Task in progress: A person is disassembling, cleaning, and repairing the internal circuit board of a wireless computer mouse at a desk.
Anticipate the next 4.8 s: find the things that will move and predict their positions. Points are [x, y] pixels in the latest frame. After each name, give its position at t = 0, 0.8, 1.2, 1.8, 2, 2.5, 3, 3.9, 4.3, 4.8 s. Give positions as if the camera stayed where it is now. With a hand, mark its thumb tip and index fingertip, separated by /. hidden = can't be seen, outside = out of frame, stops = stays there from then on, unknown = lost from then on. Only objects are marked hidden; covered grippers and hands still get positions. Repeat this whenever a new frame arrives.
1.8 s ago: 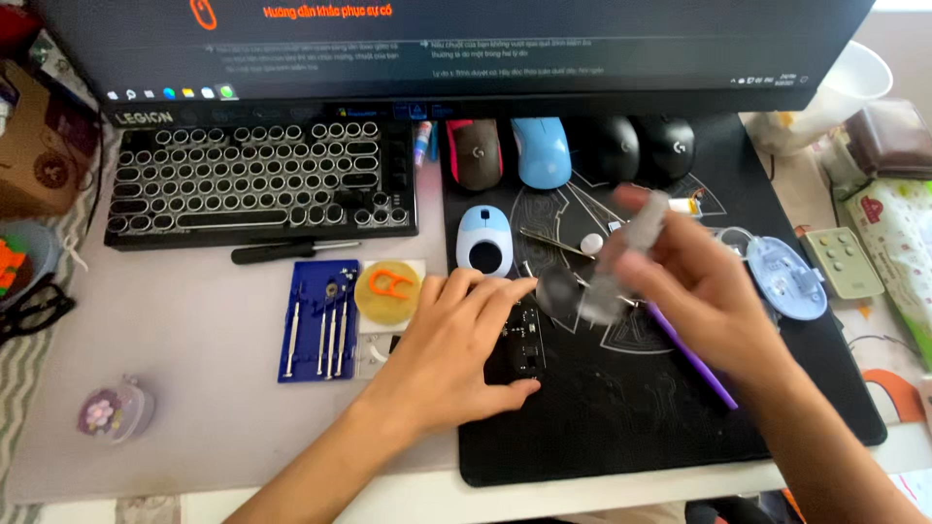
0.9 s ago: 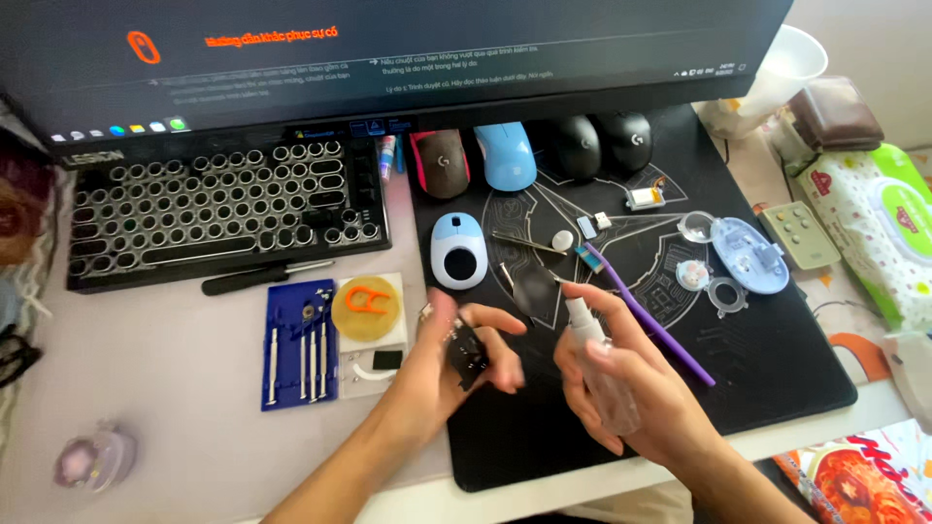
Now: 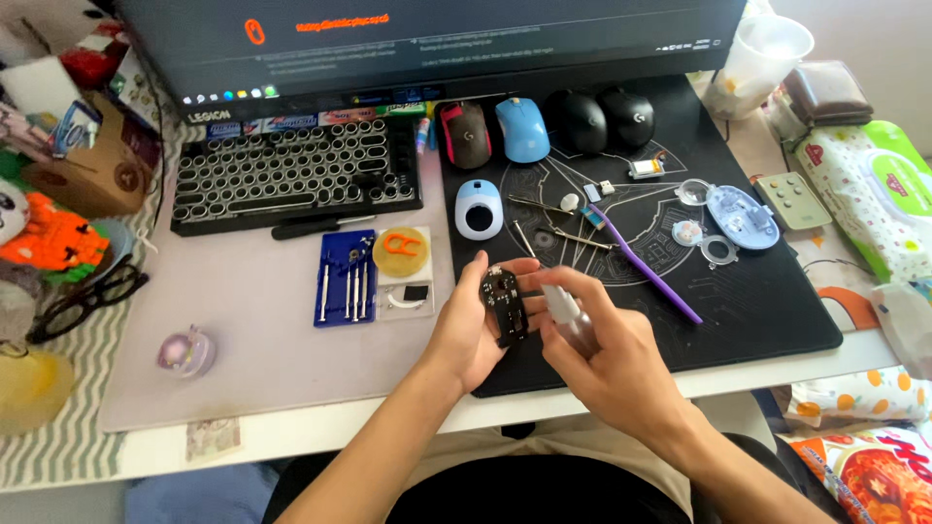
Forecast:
black mouse circuit board: [504, 306] [498, 301] [497, 298] [499, 302] [493, 299] [478, 303] [481, 312] [473, 303] [474, 289] [487, 271]
small clear spray bottle: [571, 320] [608, 343] [613, 305] [667, 175] [665, 183] stops
purple toothbrush: [644, 266] [644, 266] [644, 266] [644, 266] [644, 266] [642, 255] [541, 308] [506, 340] [535, 302] [523, 325]
left hand: [486, 254]/[537, 266] [477, 248]/[531, 256] [478, 261]/[515, 258] [470, 265]/[515, 258] [467, 276]/[509, 257] [442, 265]/[507, 255] [423, 269]/[503, 275] [398, 266]/[494, 269] [409, 254]/[490, 247] [417, 245]/[495, 228]
right hand: [551, 337]/[541, 285] [580, 355]/[579, 307] [595, 320]/[606, 242] [639, 191]/[673, 144] [669, 210]/[686, 206] [649, 282]/[662, 257] [540, 328]/[540, 320] [521, 343]/[534, 354] [531, 323]/[546, 335] [532, 329]/[543, 335]

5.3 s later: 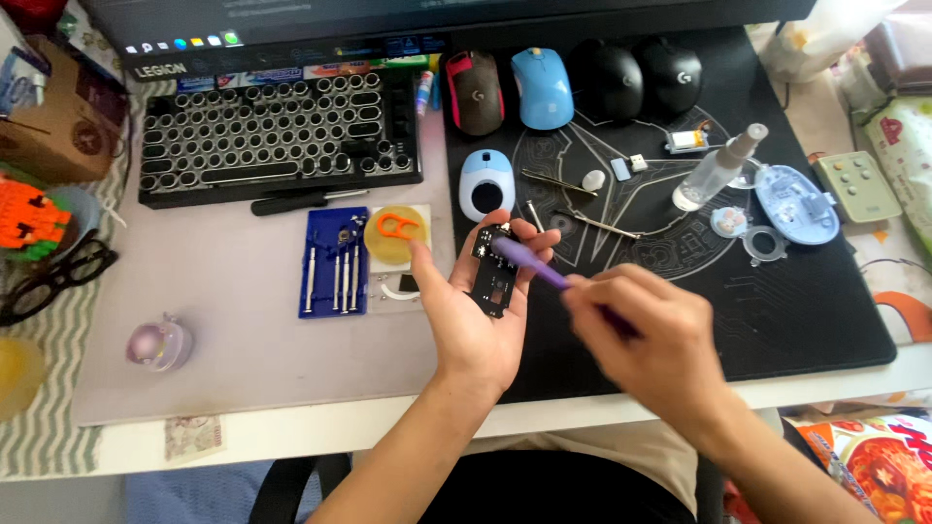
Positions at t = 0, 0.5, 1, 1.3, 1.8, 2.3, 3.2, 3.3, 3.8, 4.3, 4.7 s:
black mouse circuit board: [494, 271] [484, 282] [483, 287] [484, 288] [491, 280] [498, 286] [490, 281] [488, 286] [494, 294] [482, 270] [489, 262]
purple toothbrush: [568, 287] [578, 280] [570, 271] [540, 309] [543, 322] [555, 300] [568, 278] [559, 299] [574, 299] [572, 292] [582, 278]
left hand: [414, 241]/[503, 216] [401, 254]/[499, 226] [397, 263]/[496, 234] [396, 259]/[505, 234] [410, 238]/[516, 231] [412, 235]/[523, 235] [405, 234]/[514, 233] [403, 238]/[513, 235] [403, 248]/[525, 246] [390, 222]/[526, 226] [387, 220]/[522, 217]
right hand: [566, 304]/[585, 322] [565, 301]/[587, 323] [559, 293]/[593, 326] [548, 308]/[557, 313] [551, 316]/[579, 339] [553, 311]/[566, 317] [563, 301]/[579, 316] [567, 306]/[580, 317] [576, 307]/[582, 312] [575, 301]/[585, 308] [573, 305]/[589, 325]

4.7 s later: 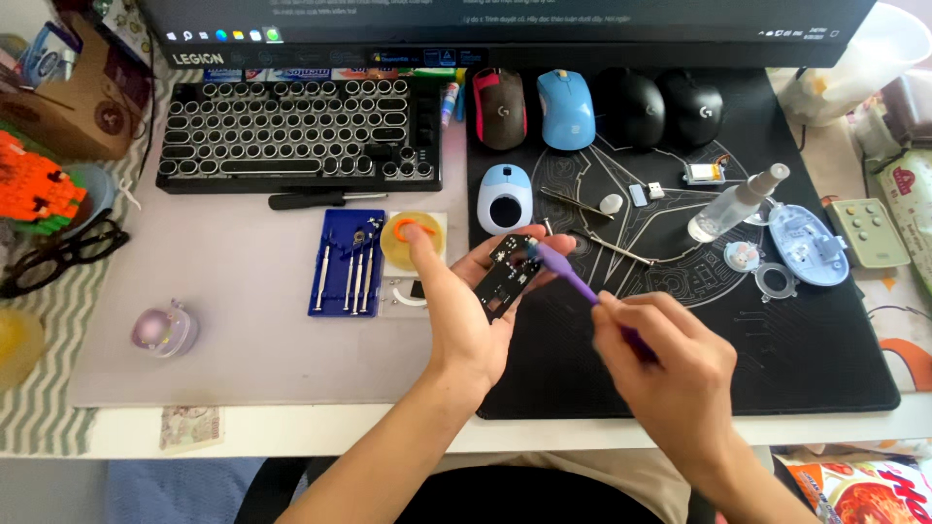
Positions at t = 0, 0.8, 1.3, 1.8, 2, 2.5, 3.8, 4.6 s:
black mouse circuit board: [507, 277] [499, 274] [495, 276] [494, 272] [498, 283] [540, 310] [507, 289] [503, 303]
purple toothbrush: [597, 300] [574, 307] [576, 292] [557, 331] [634, 330] [590, 396] [556, 381] [593, 312]
left hand: [409, 226]/[543, 234] [422, 236]/[514, 221] [417, 239]/[513, 226] [409, 239]/[515, 225] [412, 242]/[519, 230] [431, 246]/[576, 253] [410, 241]/[534, 245] [413, 256]/[522, 248]
right hand: [586, 326]/[601, 347] [568, 328]/[586, 349] [564, 308]/[575, 320] [567, 339]/[585, 348] [630, 336]/[638, 342] [583, 401]/[568, 317] [583, 377]/[587, 388] [589, 341]/[604, 352]

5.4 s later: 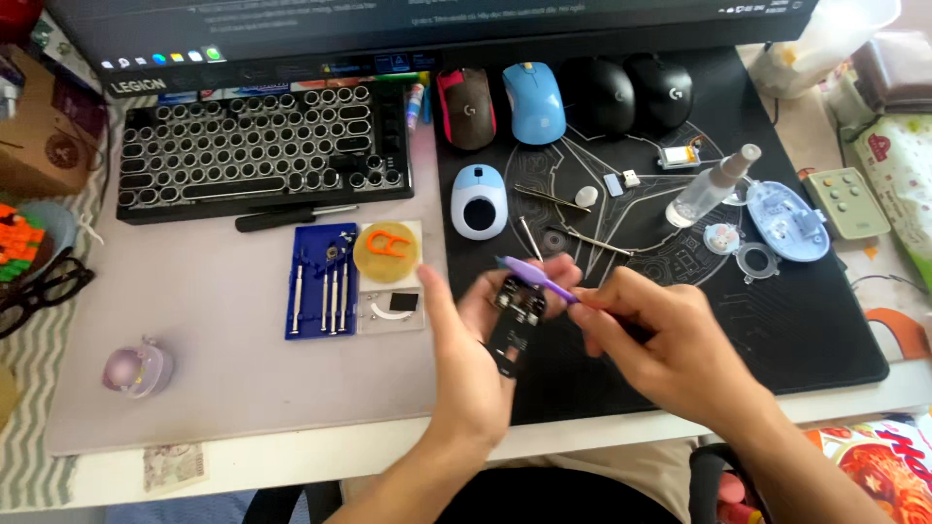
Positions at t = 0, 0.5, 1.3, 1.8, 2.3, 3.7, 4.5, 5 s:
black mouse circuit board: [514, 325] [507, 322] [498, 296] [492, 309] [520, 326] [478, 299] [448, 320] [342, 415]
small clear spray bottle: [709, 189] [709, 189] [709, 189] [709, 189] [709, 189] [709, 189] [723, 199] [458, 416]
purple toothbrush: [577, 303] [589, 302] [635, 297] [604, 300] [627, 288] [572, 303] [567, 313] [567, 313]
left hand: [417, 266]/[533, 266] [419, 262]/[536, 277] [513, 305]/[506, 298] [521, 319]/[514, 307] [526, 334]/[525, 309] [507, 366]/[461, 231] [493, 375]/[422, 265] [393, 442]/[297, 379]
right hand: [577, 314]/[591, 331] [587, 316]/[601, 327] [631, 302]/[632, 292] [614, 293]/[613, 288] [583, 307]/[571, 288] [552, 310]/[547, 271] [697, 199]/[774, 126] [429, 433]/[415, 359]

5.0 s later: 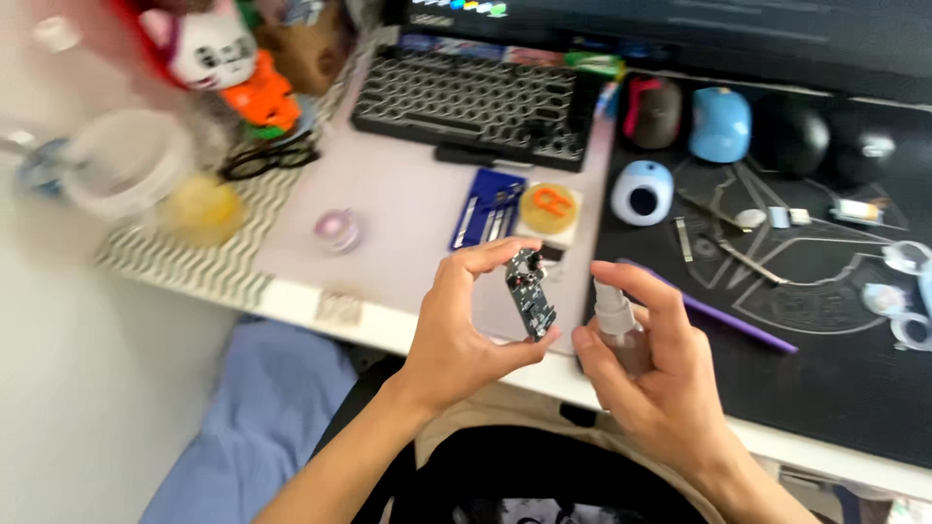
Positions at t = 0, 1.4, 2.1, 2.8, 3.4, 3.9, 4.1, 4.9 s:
black mouse circuit board: [530, 294] [533, 291] [689, 187] [687, 208] [684, 224] [684, 220] stops
small clear spray bottle: [622, 329] [874, 256] [882, 224] stops
purple toothbrush: [711, 311] [711, 311] [720, 294] [768, 231] [740, 247] [747, 253] [748, 244] [773, 258]
left hand: [555, 334]/[513, 251] [555, 343]/[520, 241] [697, 237]/[697, 136] [691, 263]/[709, 160] [686, 277]/[710, 182] [686, 274]/[706, 178] [679, 269]/[702, 174] [675, 279]/[702, 171]
right hand: [585, 339]/[598, 274] [831, 256]/[878, 241] [706, 302]/[709, 291] [756, 242]/[772, 257] [738, 255]/[756, 267] [742, 260]/[764, 276] [739, 256]/[761, 273] [762, 264]/[784, 277]

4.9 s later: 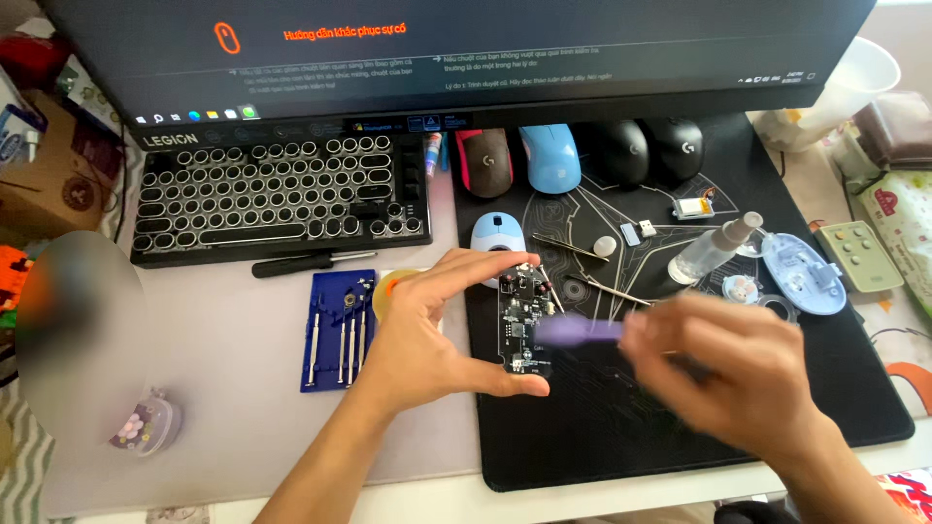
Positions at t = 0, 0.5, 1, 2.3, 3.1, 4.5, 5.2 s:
black mouse circuit board: [524, 320] [531, 323] [522, 335] [522, 362] [519, 341] [535, 328] [526, 349]
purple toothbrush: [629, 332] [629, 309] [639, 313] [640, 313] [617, 302] [671, 315] [613, 312]
left hand: [541, 396]/[529, 262] [555, 394]/[540, 266] [539, 408]/[543, 275] [514, 437]/[562, 305] [541, 417]/[544, 279] [554, 394]/[549, 264] [539, 404]/[540, 299]
right hand: [621, 343]/[646, 352] [622, 329]/[651, 349] [634, 322]/[662, 339] [631, 320]/[652, 330] [610, 311]/[633, 324] [666, 331]/[673, 321] [610, 332]/[611, 327]

